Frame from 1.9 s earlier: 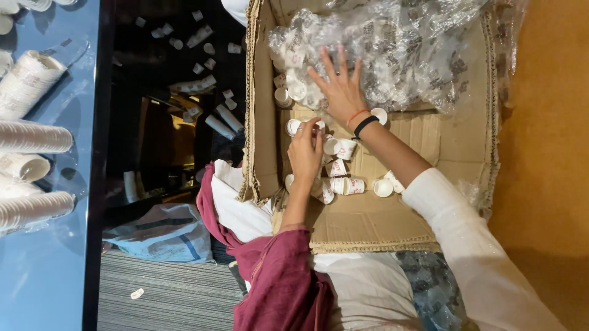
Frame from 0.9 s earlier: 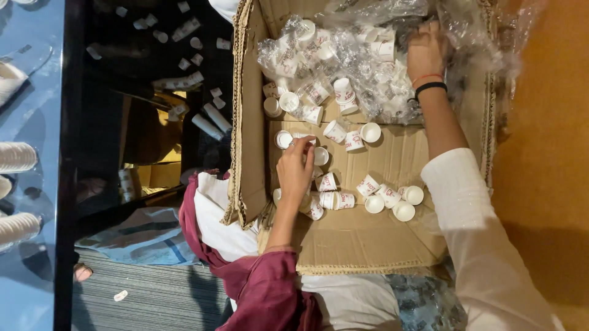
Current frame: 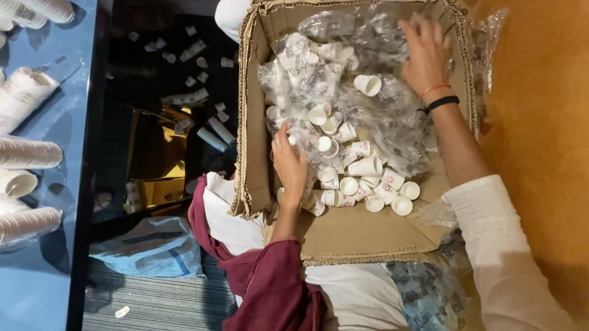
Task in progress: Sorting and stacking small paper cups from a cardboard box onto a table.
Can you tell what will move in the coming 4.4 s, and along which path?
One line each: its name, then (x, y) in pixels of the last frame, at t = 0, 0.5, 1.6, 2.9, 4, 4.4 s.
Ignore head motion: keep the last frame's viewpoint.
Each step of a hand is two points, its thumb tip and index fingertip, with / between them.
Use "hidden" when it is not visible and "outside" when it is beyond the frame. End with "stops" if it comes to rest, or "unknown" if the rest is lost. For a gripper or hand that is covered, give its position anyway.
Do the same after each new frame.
stack of white paper cups: hidden hidden hidden (305, 146) (272, 148) (267, 158)
heap of clear plastic wrappers with cups: (350, 92) (349, 97) (354, 86) (342, 80) stops
small white paper cup with red print: hidden hidden hidden (351, 132) (344, 138) (312, 159)
left hand: (298, 145)/(284, 122) (327, 147)/(312, 125) (333, 156)/(331, 132) (311, 148)/(295, 139) (268, 150)/(270, 137) (250, 153)/(257, 134)
right hand: (413, 58)/(403, 24) (392, 98)/(390, 65) (417, 82)/(412, 81) (372, 162)/(365, 154) (352, 151)/(353, 133) (319, 168)/(310, 157)

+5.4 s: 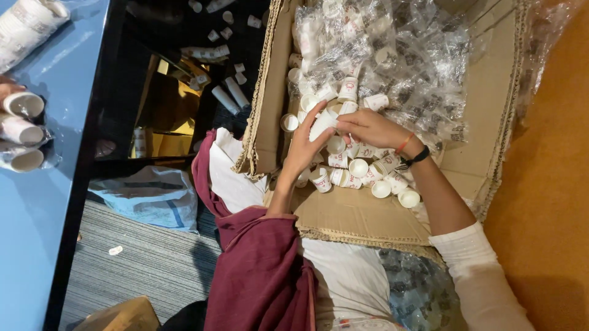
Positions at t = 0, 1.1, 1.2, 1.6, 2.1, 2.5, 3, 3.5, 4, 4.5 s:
stack of white paper cups: (323, 124) (300, 117) (315, 121) (328, 127) (307, 118) (296, 116) (299, 115) (302, 116) (331, 132) (338, 138)
small white paper cup with red print: hidden (356, 130) (351, 122) (348, 114) hidden hidden hidden hidden hidden hidden
small white paper cup with red print: hidden hidden hidden hidden (344, 113) (344, 113) (333, 124) (336, 134) (360, 121) hidden
small white paper cup with red print: hidden hidden hidden hidden hidden hidden hidden (344, 117) (368, 103) (348, 114)
left hand: (332, 130)/(326, 101) (307, 116)/(296, 97) (324, 123)/(317, 103) (334, 135)/(332, 115) (313, 118)/(307, 96) (301, 113)/(292, 95) (305, 115)/(294, 94) (308, 115)/(299, 95) (340, 146)/(337, 114) (343, 153)/(342, 122)
right hand: (339, 126)/(343, 138) (361, 137)/(360, 124) (359, 129)/(355, 116) (355, 118)/(355, 92) (342, 120)/(341, 102) (329, 148)/(317, 143) (344, 143)/(325, 123) (348, 130)/(334, 108) (364, 117)/(355, 96) (346, 132)/(342, 109)

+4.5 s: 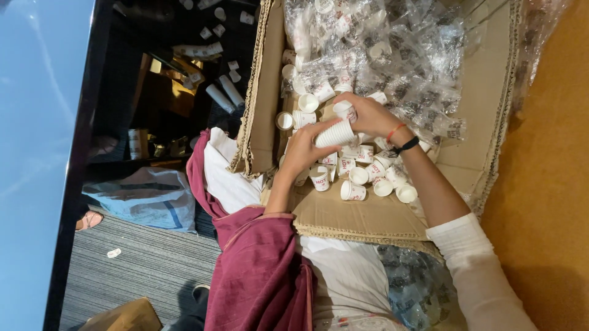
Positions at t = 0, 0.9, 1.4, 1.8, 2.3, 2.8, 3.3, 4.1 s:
stack of white paper cups: (334, 135) (296, 115) (300, 127) (318, 135) (319, 137) (277, 124) (291, 131) (308, 131)
small white paper cup with red print: hidden (336, 137) (331, 147) (342, 97) (328, 95) hidden hidden hidden
small white paper cup with red print: hidden hidden hidden hidden hidden hidden (324, 108) (315, 97)
left hand: (340, 151)/(338, 119) (301, 113)/(288, 92) (290, 107)/(290, 88) (319, 118)/(322, 96) (327, 125)/(322, 100) (260, 108)/(274, 89) (280, 110)/(291, 89) (299, 112)/(306, 96)
right hand: (342, 129)/(337, 105) (327, 124)/(328, 87) (337, 156)/(334, 140) (354, 105)/(338, 82) (348, 117)/(320, 91) (313, 167)/(310, 164) (336, 111)/(340, 107) (331, 121)/(322, 90)

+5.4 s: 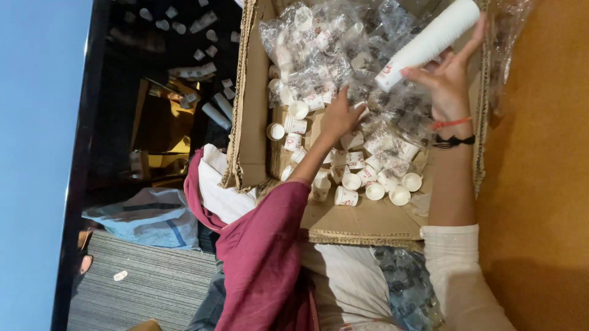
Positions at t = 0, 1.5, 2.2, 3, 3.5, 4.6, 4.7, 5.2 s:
stack of white paper cups: (428, 44) (392, 56) (374, 66) (365, 70) (348, 81) (336, 89) (344, 87) (336, 101)
clear plastic sleeve: (354, 95) (343, 97) (304, 113) (298, 117) (300, 117) (299, 128) (299, 128) (294, 123)
left hand: (366, 105)/(346, 84) (360, 105)/(359, 101) (290, 141)/(298, 124) (303, 139)/(307, 137) (320, 138)/(311, 121) (314, 136)/(298, 113) (313, 133)/(295, 114) (316, 127)/(295, 102)
right hand: (403, 72)/(486, 14) (372, 90)/(439, 25) (363, 95)/(415, 33) (355, 100)/(406, 32) (341, 112)/(385, 40) (321, 125)/(378, 69) (324, 122)/(386, 75) (323, 127)/(380, 92)

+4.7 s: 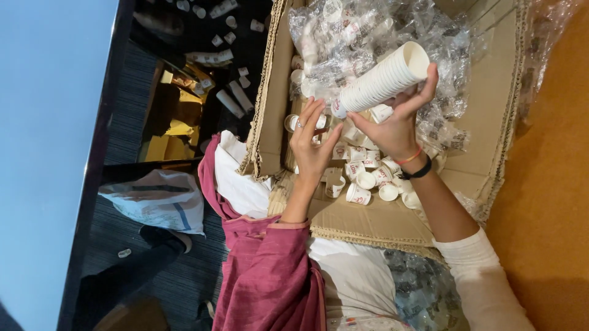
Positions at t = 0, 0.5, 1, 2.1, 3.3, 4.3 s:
stack of white paper cups: (381, 80) (370, 93) (383, 91) (340, 91) (340, 110) (308, 132)
clear plastic sleeve: (327, 118) (323, 112) (327, 108) (306, 110) (331, 125) (314, 147)
left hand: (340, 125)/(325, 102) (344, 118)/(328, 89) (344, 118)/(337, 98) (318, 119)/(317, 104) (347, 132)/(330, 101) (312, 112)/(301, 95)
right hand: (353, 115)/(431, 72) (349, 119)/(420, 89) (353, 116)/(432, 89) (357, 101)/(365, 84) (339, 118)/(354, 84) (331, 138)/(325, 109)

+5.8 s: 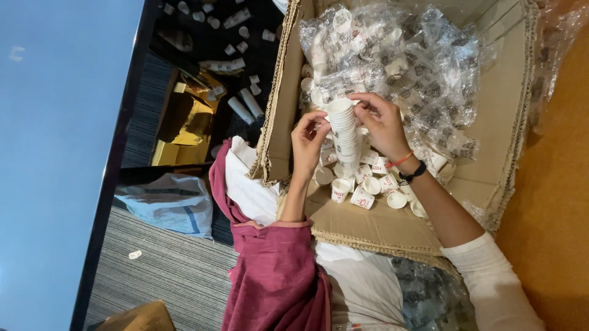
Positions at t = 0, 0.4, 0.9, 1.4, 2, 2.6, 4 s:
stack of white paper cups: (343, 131) (343, 127) (346, 135) (345, 136) (350, 142) (361, 155) (340, 160)
clear plastic sleeve: (344, 143) (344, 138) (346, 143) (345, 142) (350, 145) (361, 155) (340, 158)
left hand: (331, 126)/(327, 114) (326, 125)/(322, 112) (319, 140)/(329, 116) (316, 143)/(329, 109) (322, 147)/(335, 132) (348, 135)/(347, 129) (342, 134)/(331, 128)
right hand: (357, 107)/(352, 100) (358, 109)/(354, 98) (360, 113)/(344, 106) (360, 116)/(349, 111) (356, 110)/(352, 112) (360, 106)/(364, 98) (342, 144)/(340, 134)

